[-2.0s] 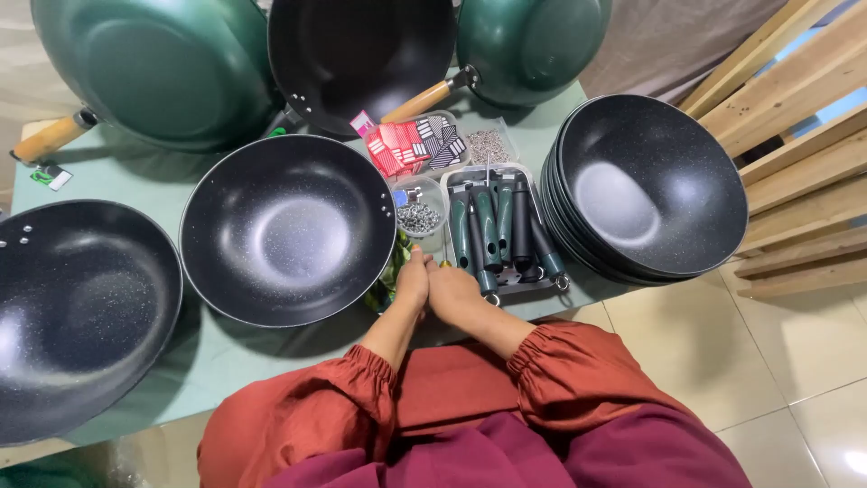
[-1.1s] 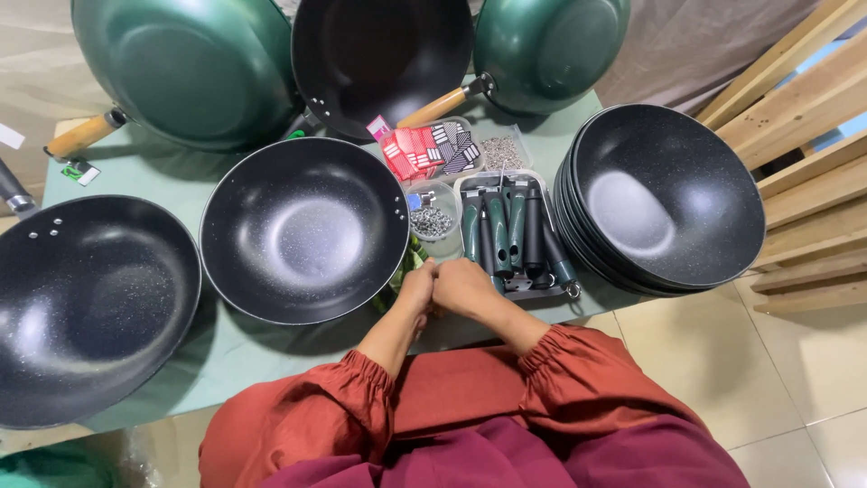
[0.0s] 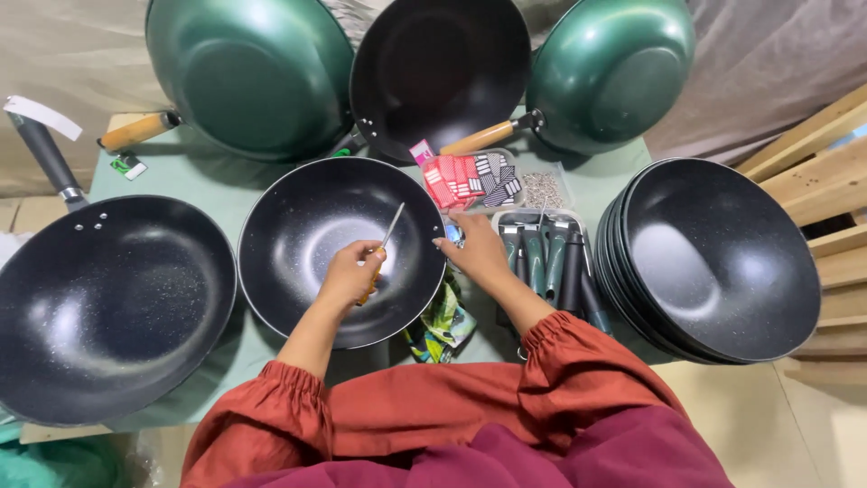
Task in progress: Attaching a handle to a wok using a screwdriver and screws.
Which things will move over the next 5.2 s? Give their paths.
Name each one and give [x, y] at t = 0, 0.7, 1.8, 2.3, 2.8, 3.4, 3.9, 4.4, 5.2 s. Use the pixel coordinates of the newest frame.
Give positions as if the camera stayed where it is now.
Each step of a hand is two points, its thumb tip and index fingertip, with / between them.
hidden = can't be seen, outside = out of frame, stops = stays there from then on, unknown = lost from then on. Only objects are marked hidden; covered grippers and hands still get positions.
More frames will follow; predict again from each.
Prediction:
right hand: [437, 242]/[449, 215] [442, 244]/[447, 223] [447, 238]/[446, 228] [446, 237]/[444, 228] [441, 235]/[445, 230] [441, 233]/[444, 235] stops

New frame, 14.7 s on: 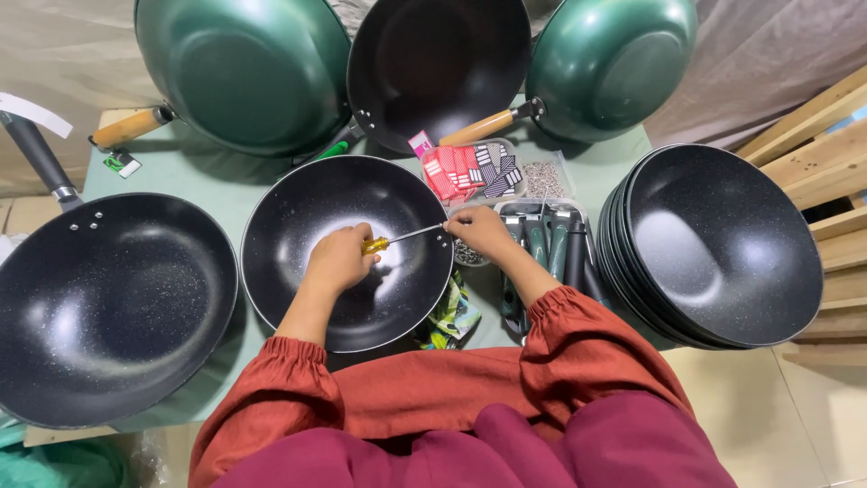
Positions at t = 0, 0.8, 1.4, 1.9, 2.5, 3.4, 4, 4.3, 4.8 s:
left hand: [374, 259]/[368, 244] [377, 255]/[366, 245] [381, 254]/[368, 245] [379, 250]/[366, 245] [379, 250]/[366, 245] [381, 253]/[367, 244] [374, 251]/[361, 243] [365, 261]/[353, 253] [377, 258]/[365, 251]

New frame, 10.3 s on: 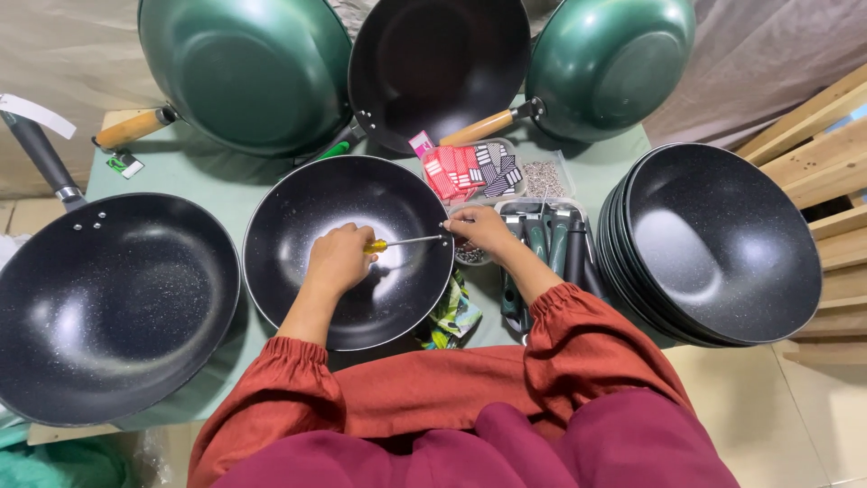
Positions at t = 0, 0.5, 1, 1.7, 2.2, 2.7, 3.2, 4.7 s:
right hand: [445, 223]/[446, 222] [445, 223]/[447, 221] [444, 228]/[448, 231] [443, 240]/[448, 246] [444, 244]/[454, 248] [447, 258]/[458, 268] [447, 252]/[452, 260] [454, 219]/[458, 210]

